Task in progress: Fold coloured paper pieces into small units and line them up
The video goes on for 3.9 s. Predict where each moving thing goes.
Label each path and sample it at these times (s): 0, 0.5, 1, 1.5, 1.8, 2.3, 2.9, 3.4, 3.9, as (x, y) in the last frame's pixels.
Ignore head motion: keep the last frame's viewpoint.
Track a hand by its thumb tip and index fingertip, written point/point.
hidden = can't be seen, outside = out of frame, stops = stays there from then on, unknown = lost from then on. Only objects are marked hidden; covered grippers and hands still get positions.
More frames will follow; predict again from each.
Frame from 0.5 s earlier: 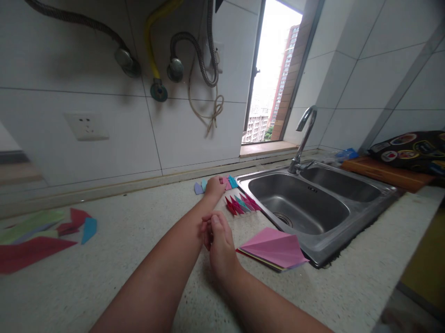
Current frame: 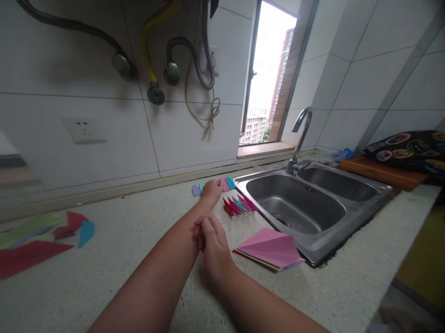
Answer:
left hand: (223, 186)/(222, 188) (222, 186)/(222, 188) (222, 186)/(222, 189) (222, 186)/(222, 189) (216, 183)/(217, 187) (173, 212)/(175, 214) (119, 284)/(128, 280) (109, 273)/(117, 269) (10, 253)/(29, 247)
right hand: (204, 218)/(195, 225) (202, 220)/(194, 230) (198, 222)/(190, 229) (199, 222)/(191, 230) (204, 219)/(197, 226) (198, 225)/(194, 234) (144, 273)/(147, 282) (116, 276)/(116, 277) (124, 268)/(125, 269)

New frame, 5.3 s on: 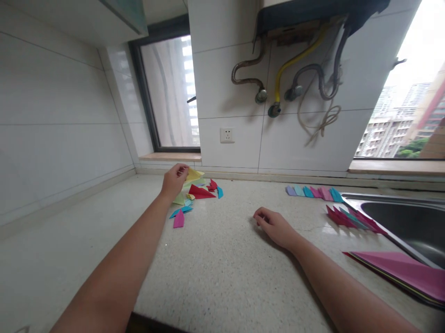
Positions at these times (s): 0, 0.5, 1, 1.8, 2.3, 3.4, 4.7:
yellow paper airplane: (193, 176) (243, 198) (250, 205) (259, 201) (265, 196) (254, 191) (259, 209)
left hand: (188, 170)/(189, 168) (234, 186)/(233, 185) (240, 193)/(239, 193) (239, 203)/(241, 201) (249, 216)/(250, 214) (242, 209)/(240, 208) (236, 208)/(238, 206)
right hand: (258, 217)/(256, 220) (258, 214)/(256, 218) (262, 210)/(261, 209) (263, 209)/(260, 211) (264, 208)/(260, 210) (275, 204)/(274, 201) (278, 206)/(276, 203)

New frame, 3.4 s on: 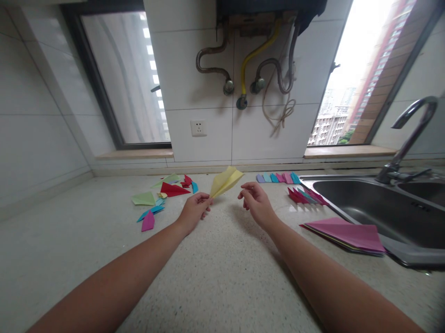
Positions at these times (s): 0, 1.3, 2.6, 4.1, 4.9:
yellow paper airplane: (225, 181) (231, 198) (233, 192) (250, 211) (236, 206)
left hand: (214, 200)/(212, 200) (208, 201)/(210, 198) (214, 199)/(215, 197) (222, 211)/(224, 217) (220, 207)/(221, 209)
right hand: (243, 191)/(243, 189) (246, 193)/(245, 191) (252, 187)/(249, 187) (253, 195)/(251, 192) (250, 194)/(245, 192)

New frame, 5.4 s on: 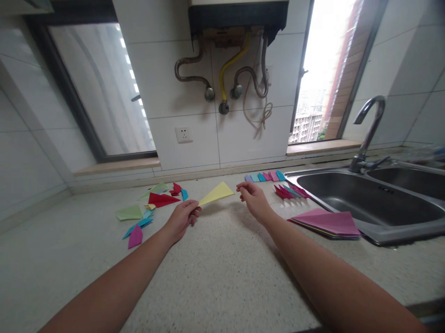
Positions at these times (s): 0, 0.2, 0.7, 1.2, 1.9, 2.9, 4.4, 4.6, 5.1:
yellow paper airplane: (218, 193) (215, 193) (217, 197) (222, 203) (225, 207) (224, 209) (222, 208) (220, 203) (218, 204)
left hand: (199, 203)/(199, 207) (197, 203)/(197, 205) (199, 204)/(199, 208) (202, 208)/(203, 213) (205, 210)/(205, 214) (203, 208)/(204, 213) (202, 206)/(202, 210) (199, 205)/(200, 208) (199, 204)/(201, 202)
right hand: (241, 189)/(237, 187) (238, 190)/(235, 188) (234, 197)/(232, 193) (235, 198)/(230, 189) (235, 201)/(230, 200) (235, 202)/(233, 200) (235, 197)/(232, 198) (238, 191)/(238, 190) (234, 195)/(232, 194)

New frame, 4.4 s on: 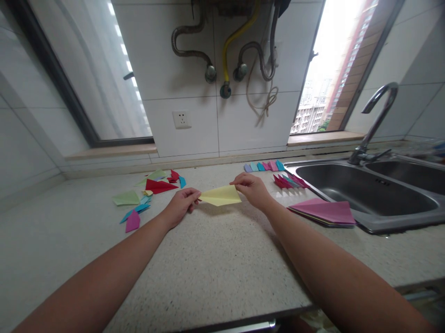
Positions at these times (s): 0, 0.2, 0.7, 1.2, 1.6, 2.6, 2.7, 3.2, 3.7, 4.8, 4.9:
yellow paper airplane: (221, 195) (219, 191) (217, 192) (216, 188) (217, 186) (219, 186) (220, 187) (222, 188) (224, 176) (254, 188) (256, 189)
right hand: (234, 185)/(232, 185) (238, 178)/(238, 178) (234, 183)/(231, 182) (234, 183)/(231, 179) (232, 184)/(229, 183) (234, 183)/(233, 181) (235, 182)/(233, 180) (236, 181)/(234, 179) (244, 171)/(243, 171) (258, 166)/(258, 174) (258, 166)/(258, 174)

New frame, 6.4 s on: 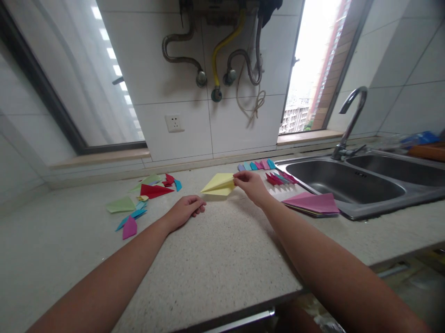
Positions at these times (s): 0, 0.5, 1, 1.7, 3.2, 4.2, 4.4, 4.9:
yellow paper airplane: (220, 185) (272, 176) (315, 192) (315, 203) stops
tiny pale yellow folded paper piece: (143, 198) (143, 198) (143, 198) (143, 198) hidden (141, 197) (142, 197) (159, 184)
left hand: (204, 202)/(206, 206) (205, 205)/(206, 209) (206, 207)/(207, 210) (205, 207)/(206, 211) (176, 189)/(176, 190) (144, 200)/(141, 198) (144, 201)/(144, 199) (159, 186)/(160, 184)
right hand: (234, 181)/(234, 177) (289, 171)/(291, 165) (328, 182)/(329, 176) unknown

